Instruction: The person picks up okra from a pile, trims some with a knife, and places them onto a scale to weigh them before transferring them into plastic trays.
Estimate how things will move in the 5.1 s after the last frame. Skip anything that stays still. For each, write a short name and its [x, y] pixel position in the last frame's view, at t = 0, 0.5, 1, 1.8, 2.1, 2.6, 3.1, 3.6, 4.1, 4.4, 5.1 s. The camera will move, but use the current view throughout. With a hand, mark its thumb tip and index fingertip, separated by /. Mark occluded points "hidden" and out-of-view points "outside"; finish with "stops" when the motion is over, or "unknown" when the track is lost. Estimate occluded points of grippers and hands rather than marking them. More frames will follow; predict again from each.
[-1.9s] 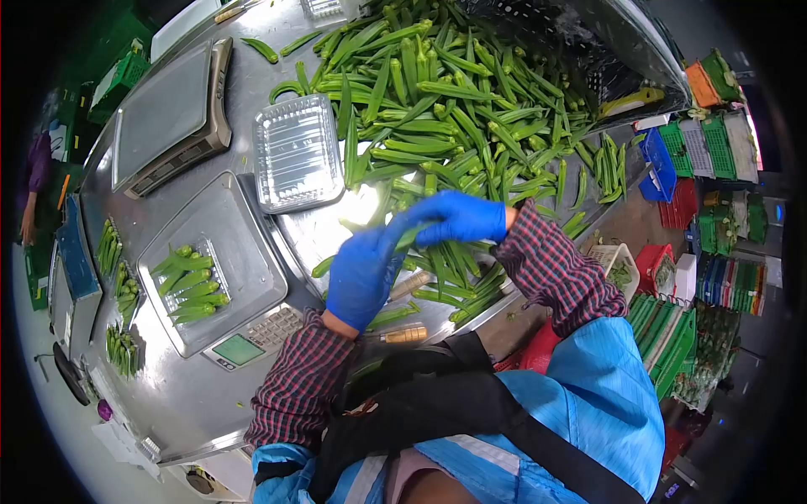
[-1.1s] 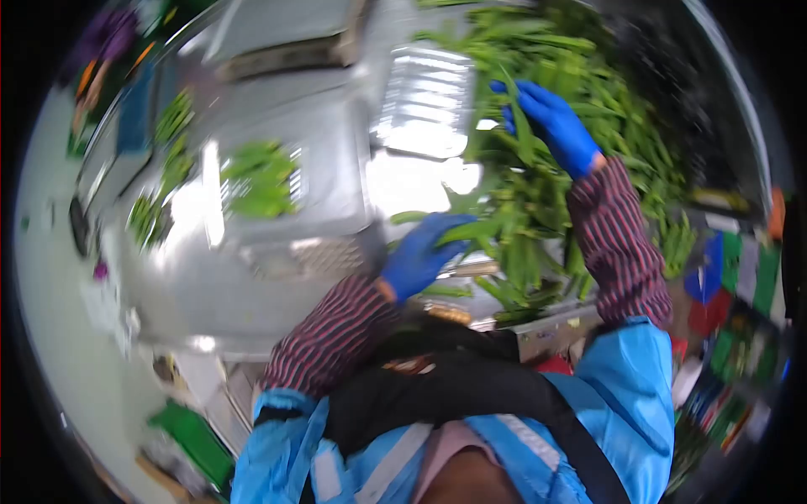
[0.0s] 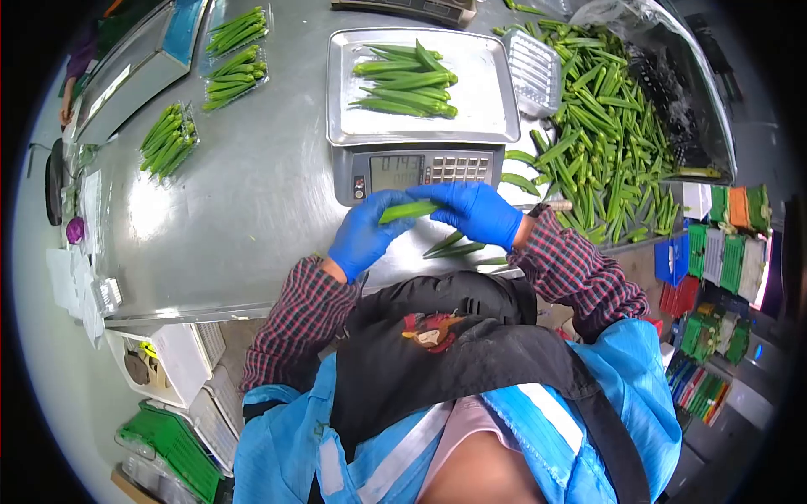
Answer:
green okra pod: [410, 210] [389, 68] hidden hidden hidden hidden hidden hidden hidden hidden hidden
left hand: [409, 223]/[405, 202] [354, 117]/[352, 78] [402, 94]/[410, 52] [315, 113]/[307, 85] [301, 164]/[291, 138] [313, 162]/[305, 134] [331, 114]/[324, 85] [361, 104]/[369, 89] [383, 88]/[383, 64] [419, 72]/[429, 57] [406, 81]/[420, 68]
right hand: [433, 223]/[415, 199] [433, 76]/[425, 56] [426, 84]/[408, 63] [508, 88]/[507, 65] [520, 123]/[522, 99] [532, 128]/[532, 104] [539, 107]/[540, 86] [437, 115]/[434, 93] [454, 74]/[455, 67] [455, 80]/[453, 71] [597, 102]/[594, 91]

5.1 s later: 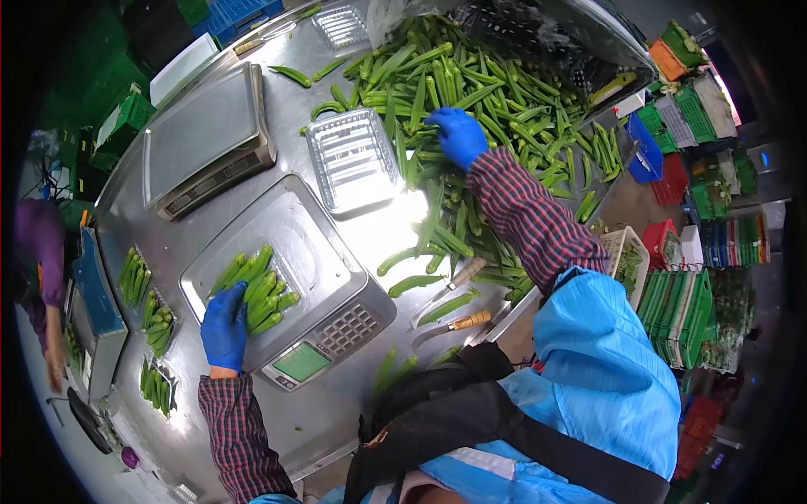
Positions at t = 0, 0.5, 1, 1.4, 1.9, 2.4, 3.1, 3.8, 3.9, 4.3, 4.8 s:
clear plastic tray for okra: [253, 291] [253, 291] [253, 291] [253, 291] [253, 291] [253, 291] [253, 291] [253, 291] [253, 291] [259, 284] [198, 308]
green okra pod: hidden hidden hidden hidden [444, 142] [313, 222] [235, 313] [235, 313] [235, 313] hidden hidden
left hand: [240, 307]/[239, 288] [239, 307]/[240, 286] [233, 304]/[233, 279] [429, 278]/[435, 251] [444, 291]/[450, 262] [369, 360]/[368, 342] [258, 419]/[250, 408] [215, 384]/[203, 369] [224, 364]/[206, 347] [244, 319]/[211, 290] [163, 368]/[148, 353]
right hand: [439, 132]/[428, 122] [436, 93]/[444, 73] [509, 101]/[505, 93] [515, 141]/[510, 133] [463, 142]/[453, 135] [350, 207]/[340, 199] [294, 247]/[281, 236] [311, 270]/[295, 256] [270, 290]/[254, 273] [281, 253]/[275, 231] [207, 268]/[204, 261]

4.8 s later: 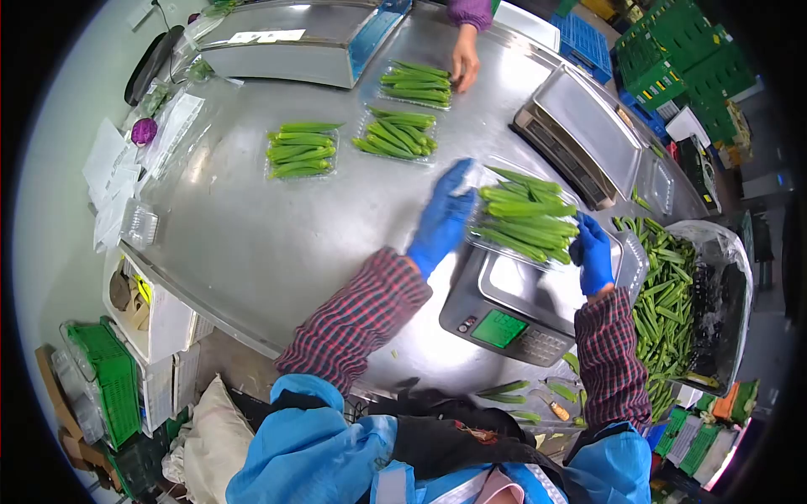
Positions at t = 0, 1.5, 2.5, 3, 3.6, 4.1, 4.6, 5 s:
clear plastic tray for okra: [525, 215] [408, 165] [396, 159] stops
clear plastic tray for okra: hidden [642, 263] [620, 287] [559, 264] stops
bunch of okra pods: hidden hidden hidden [660, 316] [641, 341] [635, 331] [588, 381] [533, 395]
left hand: [478, 200]/[466, 165] [395, 202]/[412, 140] [647, 329]/[673, 327] [617, 362]/[635, 342] [653, 328]/[647, 325] [643, 337]/[639, 327] [598, 390]/[594, 374] [551, 393]/[547, 383]
right hand: [578, 224]/[573, 213] [601, 239]/[607, 222] [639, 340]/[640, 338] [650, 326]/[654, 318] [674, 314]/[676, 309] [697, 310]/[697, 310] [603, 382]/[601, 376] [556, 410]/[565, 402]

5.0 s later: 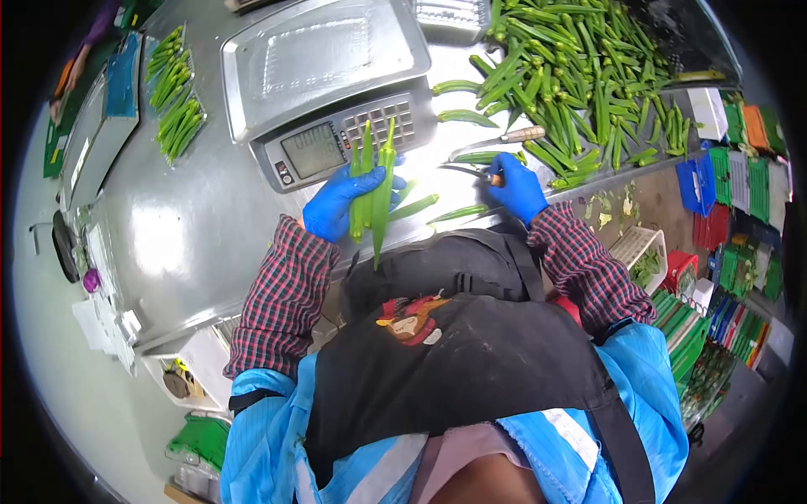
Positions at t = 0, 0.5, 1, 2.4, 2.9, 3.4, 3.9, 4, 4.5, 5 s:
curved knife with orange wooden handle: [487, 176] [484, 173] [282, 208] [275, 251] stops
bunch of okra pods: [372, 186] [313, 184] [274, 268] [264, 210] [312, 166] [508, 89] [490, 53] [483, 44] [569, 105] [535, 67]
green okra pod: [477, 157] hidden hidden [489, 156] [489, 160] [494, 159] [494, 159] [494, 159] hidden hidden
bunch of okra pods: hidden hidden hidden hidden hidden [557, 116] [557, 114] [563, 113] [645, 119] [577, 61]
left hand: [380, 169]/[397, 161] [312, 169]/[334, 155] [253, 266]/[263, 248] [258, 196]/[268, 168] [336, 154]/[339, 125] [517, 95]/[521, 74] [528, 59]/[517, 41] [526, 42]/[514, 31] [608, 98]/[599, 92] [568, 47]/[550, 34]
right hand: [489, 186]/[494, 170] [477, 174]/[481, 175] [286, 222]/[276, 203] [515, 147]/[514, 141] [474, 165]/[476, 147] [557, 140]/[582, 110] [558, 134]/[567, 112] [564, 133]/[573, 108] [639, 127]/[634, 111] [572, 73]/[555, 52]

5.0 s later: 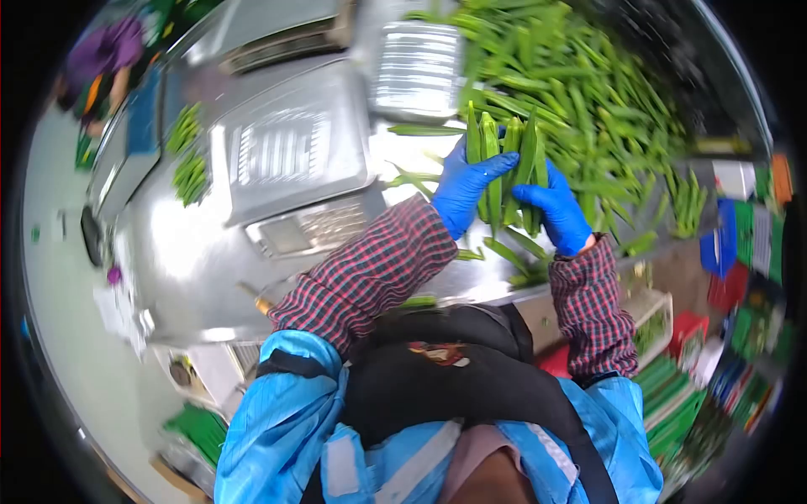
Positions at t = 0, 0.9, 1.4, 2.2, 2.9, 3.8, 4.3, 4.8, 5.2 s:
clear plastic tray for okra: [280, 149] [280, 149] [280, 149] [280, 149] [280, 149] [280, 149] [280, 149] [280, 149] [258, 163]
bunch of okra pods: [492, 164] [276, 175] [276, 175] [276, 175] [276, 175] [276, 175] [276, 175] [276, 175] [252, 181]
bunch of okra pods: [531, 166] [271, 144] [271, 144] [271, 144] [271, 144] [271, 144] [271, 144] [271, 144] [247, 150]
left hand: [513, 156]/[502, 132] [195, 199]/[182, 174] [243, 190]/[225, 155] [221, 188]/[202, 159] [199, 213]/[186, 194] [253, 172]/[237, 139] [184, 226]/[183, 209] [189, 223]/[191, 205] [210, 188]/[213, 166]
right hand: [515, 188]/[511, 152] [306, 119]/[313, 93] [274, 161]/[272, 138] [281, 159]/[284, 121] [336, 169]/[342, 136] [267, 164]/[275, 127] [362, 127]/[367, 105] [330, 127]/[334, 111] [313, 125]/[320, 119]

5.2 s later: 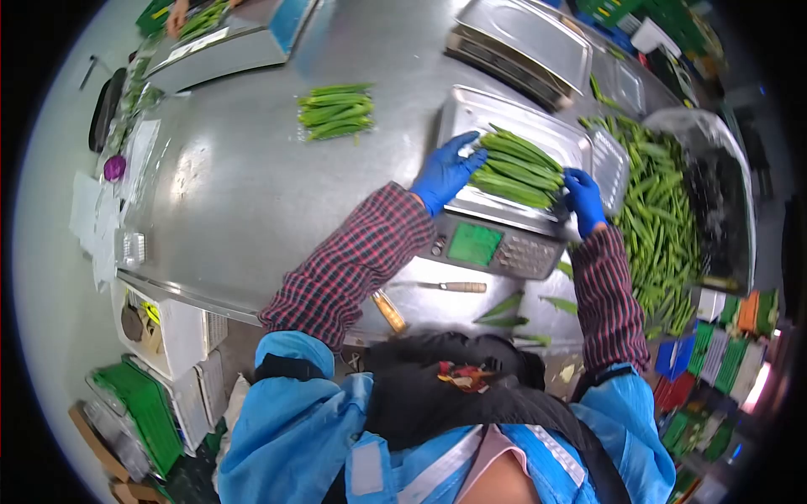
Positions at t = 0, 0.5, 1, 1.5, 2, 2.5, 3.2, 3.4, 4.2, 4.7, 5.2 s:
clear plastic tray for okra: [517, 169] [395, 44] [358, 39] stops
clear plastic tray for okra: [609, 169] [609, 169] [609, 169] [609, 169] [604, 172] [595, 195] [548, 177] stops
bunch of okra pods: [512, 181] [391, 54] [357, 44] stops
bunch of okra pods: [522, 152] [399, 31] [360, 31] stops
bunch of okra pods: hidden hidden hidden hidden hidden hidden [649, 315] [633, 294] [634, 301] [634, 310] [649, 289]
left hand: [484, 157]/[479, 136] [332, 167]/[335, 149] [341, 134]/[337, 112] [414, 139]/[421, 119] [551, 217]/[561, 203] [618, 223]/[637, 227] [618, 258]/[631, 247] [628, 295]/[640, 291] [639, 307]/[635, 302] [639, 314]/[636, 312] [649, 303]/[647, 296]
right hand: [565, 173]/[561, 170] [447, 32]/[440, 34] [410, 50]/[414, 46] [633, 228]/[637, 222] [596, 209]/[595, 205] [631, 263]/[634, 258] [662, 303]/[665, 298] [639, 299]/[644, 292] [663, 299]/[676, 294] [629, 322]/[660, 308] [641, 319]/[655, 309]

